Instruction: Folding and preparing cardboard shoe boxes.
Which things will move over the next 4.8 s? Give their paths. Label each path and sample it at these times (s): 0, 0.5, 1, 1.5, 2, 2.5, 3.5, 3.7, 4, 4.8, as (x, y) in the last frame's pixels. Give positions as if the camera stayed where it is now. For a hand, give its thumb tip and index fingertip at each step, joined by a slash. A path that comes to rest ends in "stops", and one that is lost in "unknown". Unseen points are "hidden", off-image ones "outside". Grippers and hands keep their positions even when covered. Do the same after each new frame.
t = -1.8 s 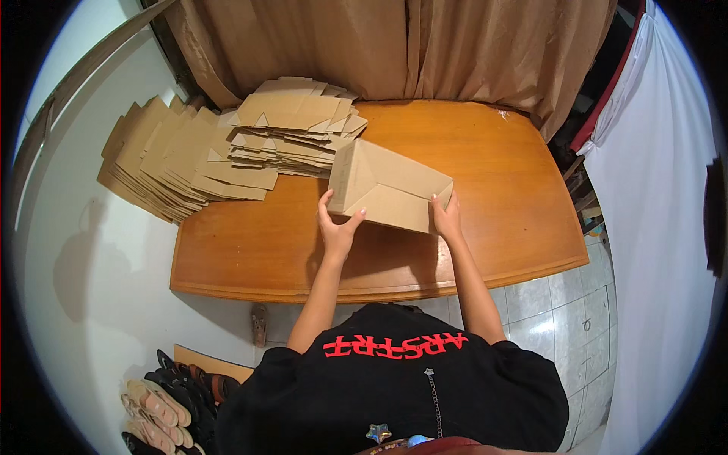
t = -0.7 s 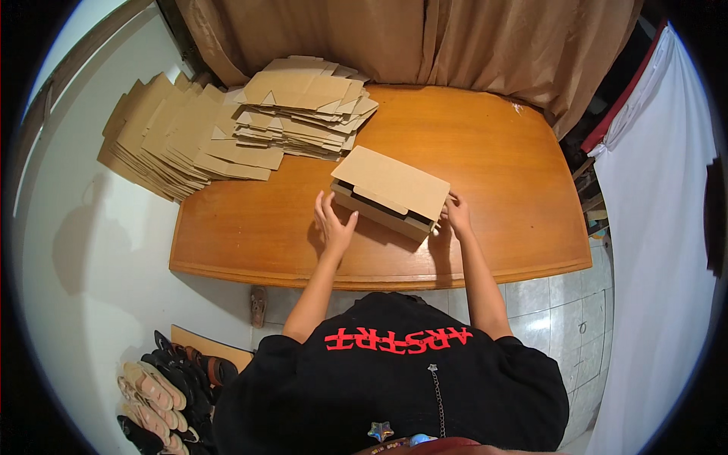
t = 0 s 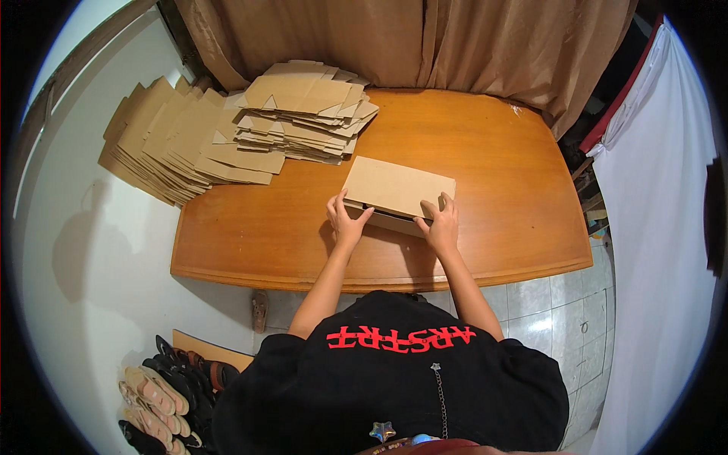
brown cardboard shoe box: (399, 195) (390, 197) (383, 209) (277, 158) hidden hidden hidden hidden hidden hidden
left hand: (370, 211)/(344, 192) (363, 205)/(340, 190) (379, 240)/(365, 235) (305, 239)/(257, 214) unknown
right hand: (417, 220)/(426, 203) (410, 238)/(418, 216) (418, 240)/(423, 223) (325, 229)/(333, 186) unknown

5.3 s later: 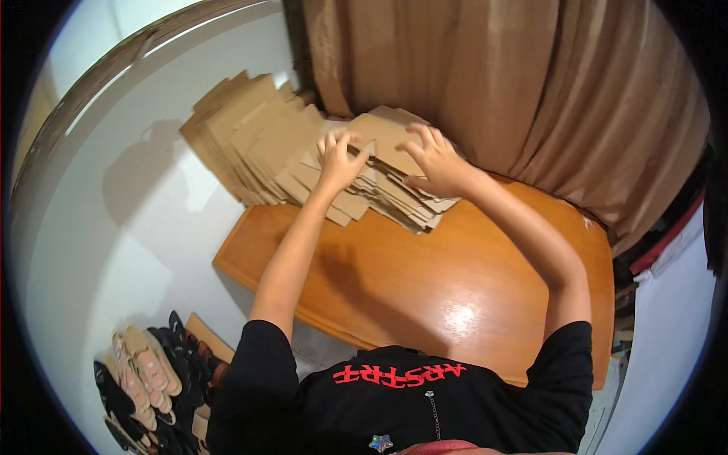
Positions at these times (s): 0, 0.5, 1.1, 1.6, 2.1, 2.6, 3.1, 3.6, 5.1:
brown cardboard shoe box: (392, 142) (393, 148) (404, 142) (476, 215) (457, 282) (451, 296) (449, 298) stops
left hand: (365, 152)/(358, 142) (406, 174)/(404, 183) (402, 159)/(399, 166) (465, 270)/(464, 266) (438, 304)/(434, 299) (409, 305)/(396, 277) unknown
right hand: (406, 179)/(401, 146) (439, 221)/(444, 202) (446, 217)/(454, 202) (532, 246)/(545, 238) (501, 312)/(502, 312) (505, 320)/(503, 320) (508, 323)/(532, 318) (495, 311)/(497, 305) (473, 310)/(504, 289)

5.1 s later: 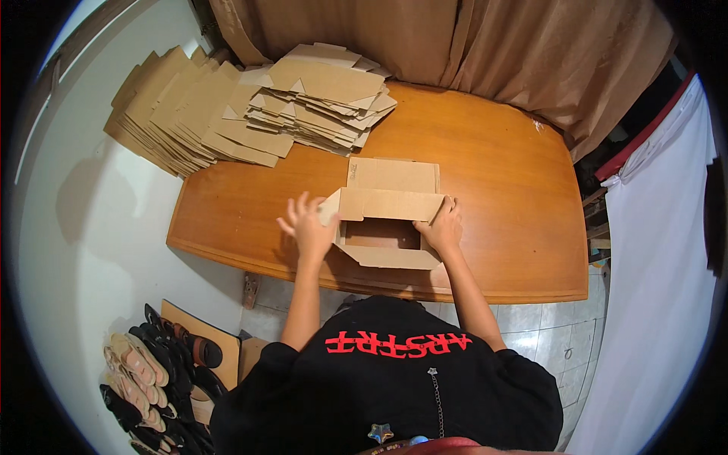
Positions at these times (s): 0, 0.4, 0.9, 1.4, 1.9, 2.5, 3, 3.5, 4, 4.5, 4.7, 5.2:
brown cardboard shoe box: (389, 218) (395, 222) (393, 223) (393, 223) (392, 220) (393, 218) (394, 217) (388, 180) (384, 191) (389, 190) (389, 188) (396, 197)
left hand: (348, 224)/(329, 205) (362, 229)/(350, 205) (382, 258)/(374, 231) (390, 252)/(380, 229) (366, 250)/(363, 229) (365, 224)/(345, 202) (354, 223)/(339, 221) (381, 215)/(351, 178) (414, 258)/(423, 250) (345, 184)/(328, 166) (349, 177)/(333, 159) (369, 207)/(351, 191)
right hand: (419, 225)/(449, 197) (420, 225)/(450, 198) (420, 223)/(451, 199) (419, 226)/(451, 199) (442, 215)/(450, 200) (422, 227)/(440, 206) (433, 217)/(455, 207) (448, 205)/(463, 200) (424, 205)/(447, 198) (412, 224)/(445, 203) (404, 229)/(433, 202) (420, 227)/(432, 211)

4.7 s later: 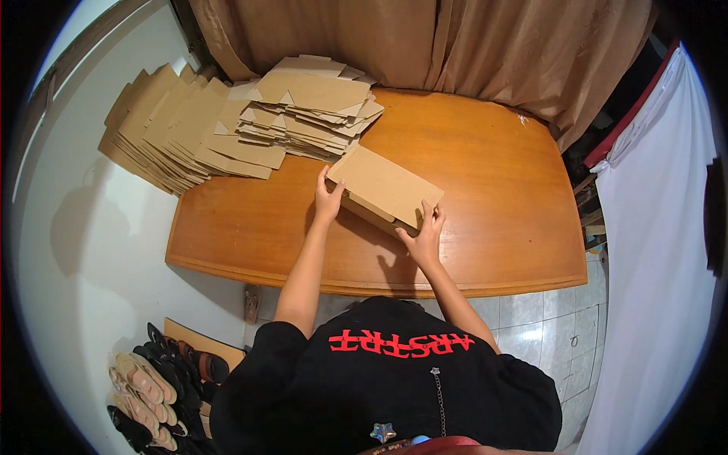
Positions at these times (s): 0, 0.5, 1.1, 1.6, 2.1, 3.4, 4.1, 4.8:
brown cardboard shoe box: (384, 191) (392, 200) (386, 217) (348, 223) (82, 87) hidden hidden hidden
left hand: (345, 183)/(329, 167) (367, 211)/(348, 196) (367, 217)/(335, 196) (353, 256)/(333, 243) (127, 222)/(57, 198) unknown
right hand: (402, 230)/(428, 202) (417, 227)/(428, 211) (410, 257)/(413, 236) (385, 270)/(389, 235) (161, 163)/(185, 72) unknown

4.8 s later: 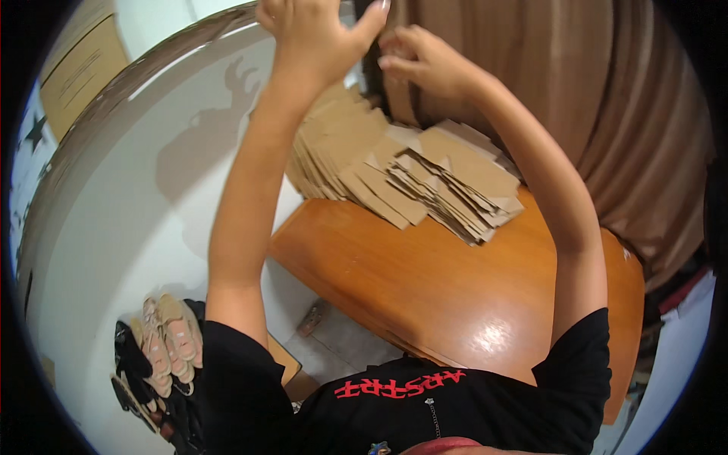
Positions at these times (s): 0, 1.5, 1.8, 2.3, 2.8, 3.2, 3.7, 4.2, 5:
brown cardboard shoe box: (466, 162) (467, 166) (466, 162) (504, 190) (538, 260) (522, 298) (501, 321) (502, 337) (502, 322)
left hand: (375, 11)/outside (476, 221)/(474, 220) (469, 214)/(467, 216) (472, 210)/(471, 207) (516, 242)/(516, 233) (515, 278)/(527, 271) (480, 274)/(487, 268) (481, 333)/(481, 325) (443, 312)/(451, 295)
right hand: (384, 68)/(387, 49) (480, 200)/(483, 196) (495, 184)/(497, 185) (556, 218)/(559, 212) (538, 281)/(569, 276) (537, 301)/(558, 295) (534, 347)/(533, 348) (530, 356)/(530, 356) (544, 342)/(548, 343)

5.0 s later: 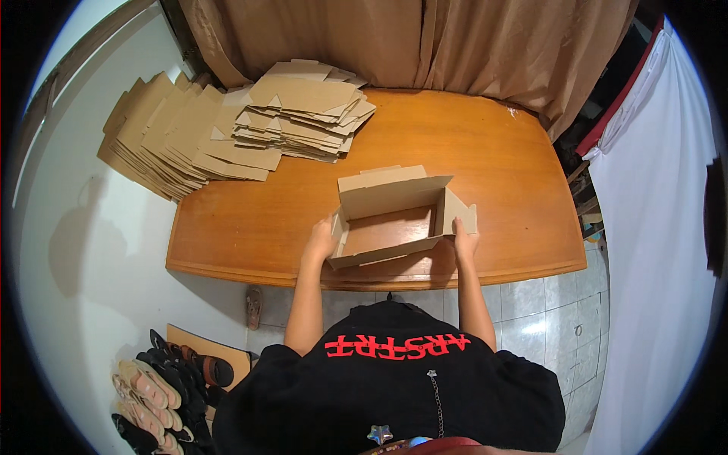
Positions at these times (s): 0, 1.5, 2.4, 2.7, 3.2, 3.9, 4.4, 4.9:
brown cardboard shoe box: (394, 218) (381, 219) (383, 220) (382, 221) (379, 221) (383, 221) (383, 219) (386, 214)
left hand: (332, 236)/(332, 218) (374, 258)/(356, 213) (389, 256)/(372, 218) (390, 257)/(373, 216) (325, 228)/(306, 207) (382, 256)/(371, 236) (362, 267)/(363, 241) (361, 217)/(338, 200)
right hand: (454, 218)/(461, 218) (432, 228)/(436, 204) (417, 217)/(422, 205) (415, 222)/(436, 193) (407, 221)/(439, 194) (405, 217)/(442, 194) (413, 205)/(444, 195) (414, 213)/(443, 195)

